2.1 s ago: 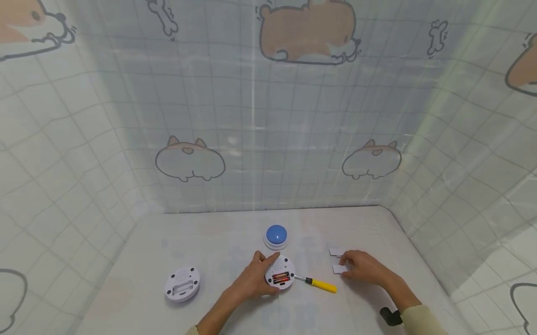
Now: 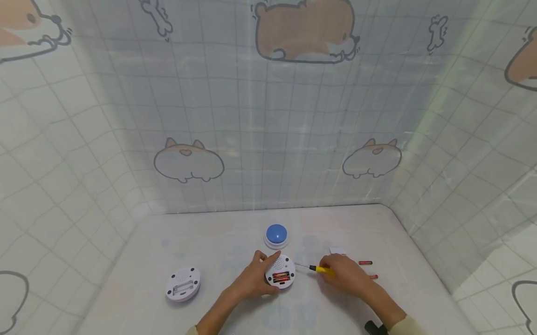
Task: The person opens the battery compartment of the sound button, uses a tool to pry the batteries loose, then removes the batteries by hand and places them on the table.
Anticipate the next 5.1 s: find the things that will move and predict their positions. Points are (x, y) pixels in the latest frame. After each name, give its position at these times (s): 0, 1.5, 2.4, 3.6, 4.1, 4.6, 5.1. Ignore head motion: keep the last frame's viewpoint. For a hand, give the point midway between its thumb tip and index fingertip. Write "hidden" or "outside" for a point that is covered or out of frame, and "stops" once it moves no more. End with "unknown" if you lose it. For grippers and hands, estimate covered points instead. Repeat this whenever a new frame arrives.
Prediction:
yellow-handled screwdriver: (318, 269) (307, 269) (307, 268) (308, 271) (306, 273) (306, 272) (309, 269)
right hand: (313, 278) (299, 276) (297, 273) (299, 277) (297, 280) (298, 277) (301, 273)

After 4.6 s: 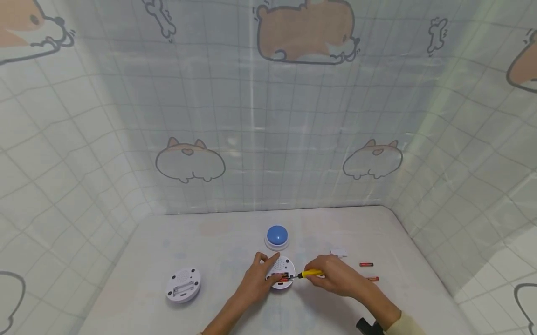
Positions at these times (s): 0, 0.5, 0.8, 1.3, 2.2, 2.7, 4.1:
right hand: (298, 279) (302, 275) (304, 273) (300, 273) (298, 276) (299, 276) (303, 269)

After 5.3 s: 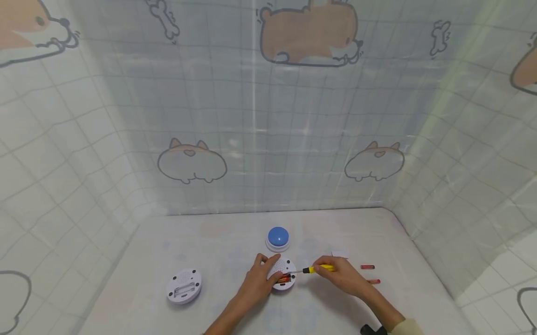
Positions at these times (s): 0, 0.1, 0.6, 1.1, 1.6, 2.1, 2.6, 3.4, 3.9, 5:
yellow-handled screwdriver: (313, 269) (313, 269) (324, 274) (323, 287) (324, 287) hidden hidden hidden (325, 289) (325, 289)
red battery: (284, 276) (284, 276) (284, 276) (284, 276) (284, 276) (284, 276) (284, 276) (285, 276) (310, 266) (359, 254)
right hand: (305, 271) (306, 271) (322, 281) (321, 295) (319, 294) (293, 273) (281, 279) (284, 278) (308, 269) (359, 257)

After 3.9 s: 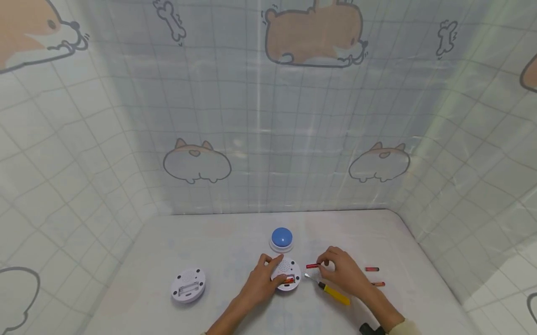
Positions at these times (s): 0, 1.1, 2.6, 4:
red battery: (313, 266) (363, 255) stops
right hand: (311, 270) (363, 259) (306, 266) (282, 287)

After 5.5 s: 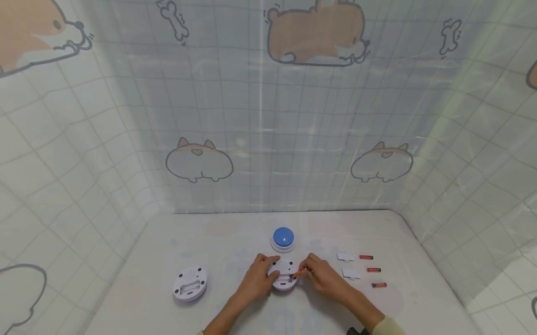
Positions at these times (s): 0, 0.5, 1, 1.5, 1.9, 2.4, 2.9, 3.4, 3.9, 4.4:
white round sound button: (283, 274) (264, 265) (246, 258) (236, 253) (233, 253) (232, 253) stops
red battery: (299, 274) (330, 273) (370, 282) (386, 297) stops
left hand: (272, 268) (252, 259) (232, 251) (221, 248) (217, 247) (215, 248) (215, 243) (255, 247) (268, 248) (271, 245)
right hand: (293, 275) (327, 275) (369, 286) (388, 301) (386, 303) (386, 304) (372, 286) (321, 255) (297, 247) (288, 244)

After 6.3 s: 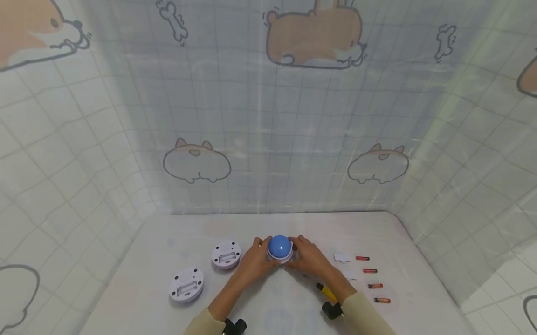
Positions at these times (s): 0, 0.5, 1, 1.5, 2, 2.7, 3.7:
blue-topped sound button: (280, 248) (280, 255) (278, 254) (278, 252) (278, 253) (278, 257) (277, 259)

